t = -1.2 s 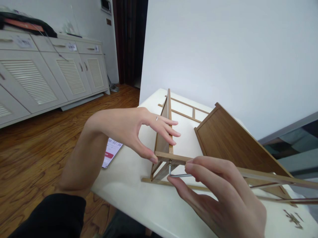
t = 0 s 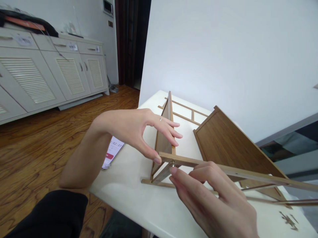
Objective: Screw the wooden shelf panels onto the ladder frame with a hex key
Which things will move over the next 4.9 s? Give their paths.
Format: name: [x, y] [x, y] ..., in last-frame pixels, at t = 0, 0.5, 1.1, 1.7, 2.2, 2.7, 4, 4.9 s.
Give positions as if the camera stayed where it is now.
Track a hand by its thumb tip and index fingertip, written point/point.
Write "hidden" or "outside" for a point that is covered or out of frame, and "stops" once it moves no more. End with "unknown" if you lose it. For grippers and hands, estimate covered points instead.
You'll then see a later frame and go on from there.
silver hex key: [173, 167] [173, 169] [173, 168] [174, 170] [174, 171] [174, 168] [174, 170] [179, 172]
right hand: [185, 177]/[175, 172] [188, 182]/[168, 173] [183, 186]/[169, 172] [178, 188]/[168, 179] [177, 185]/[164, 179] [169, 188]/[163, 174] [177, 170]/[172, 155] [181, 176]/[183, 161]

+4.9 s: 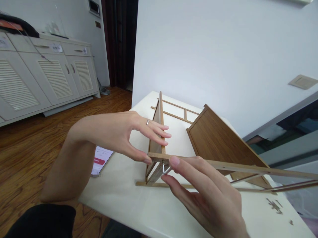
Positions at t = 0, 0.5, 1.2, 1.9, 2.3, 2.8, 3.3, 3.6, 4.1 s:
silver hex key: [167, 171] [171, 174] [164, 174] [166, 175] [163, 167] [172, 176] [163, 167] [163, 167] [163, 170]
right hand: [170, 175]/[169, 159] [168, 174]/[179, 171] [169, 176]/[167, 175] [171, 178]/[156, 176] [170, 182]/[157, 178] [174, 181]/[158, 176] [170, 185]/[157, 174] [170, 186]/[155, 171] [171, 189]/[155, 178]

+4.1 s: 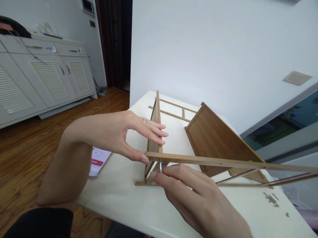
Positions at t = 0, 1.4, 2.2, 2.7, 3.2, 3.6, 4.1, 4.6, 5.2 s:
silver hex key: [160, 169] [146, 172] [162, 170] [169, 171] [170, 174] [167, 172] [166, 173] [166, 174] [163, 172]
right hand: [168, 187]/[153, 177] [162, 174]/[152, 163] [170, 173]/[158, 156] [168, 173]/[174, 170] [166, 175]/[187, 183] [173, 170]/[173, 168] [168, 174]/[175, 176] [169, 173]/[176, 174] [167, 171]/[174, 178]

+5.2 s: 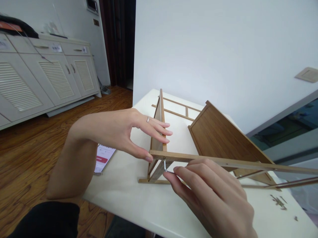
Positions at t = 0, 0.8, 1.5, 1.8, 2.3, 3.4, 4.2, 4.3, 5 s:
silver hex key: [167, 171] [165, 162] [165, 162] [165, 162] [165, 162] [165, 168] [150, 172] [150, 172] [150, 166]
right hand: [171, 170]/[178, 177] [173, 175]/[162, 166] [170, 182]/[156, 164] [175, 185]/[155, 163] [175, 181]/[155, 164] [163, 175]/[153, 169] [153, 173]/[153, 167] [153, 171]/[153, 166] [158, 171]/[155, 160]

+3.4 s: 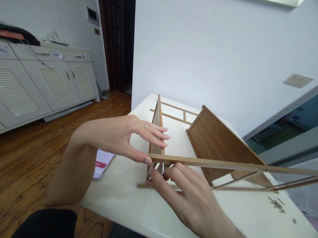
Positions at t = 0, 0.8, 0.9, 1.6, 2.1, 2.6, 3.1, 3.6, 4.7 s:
silver hex key: [162, 171] [149, 175] [148, 175] [148, 169] [147, 170] [150, 166] hidden hidden [167, 169]
right hand: [161, 178]/[152, 172] [151, 176]/[151, 170] [152, 174]/[151, 169] [156, 174]/[153, 164] [159, 174]/[152, 169] [162, 174]/[151, 156] [165, 175]/[150, 161] [169, 175]/[156, 160] [172, 169]/[170, 156]

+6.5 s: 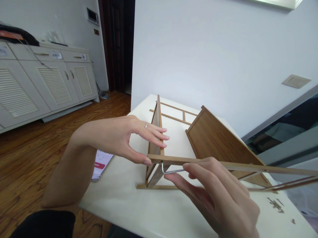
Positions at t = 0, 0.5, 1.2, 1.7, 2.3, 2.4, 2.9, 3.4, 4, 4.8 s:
silver hex key: [171, 172] [171, 174] [164, 173] [163, 172] [163, 172] [162, 171] [162, 166] [162, 168] stops
right hand: [176, 171]/[182, 171] [172, 174]/[183, 185] [168, 177]/[171, 188] [167, 178]/[166, 183] [175, 183]/[162, 176] [176, 183]/[162, 177] [175, 182]/[157, 169] [174, 185]/[157, 175] [170, 185]/[157, 182] [166, 183]/[155, 180]

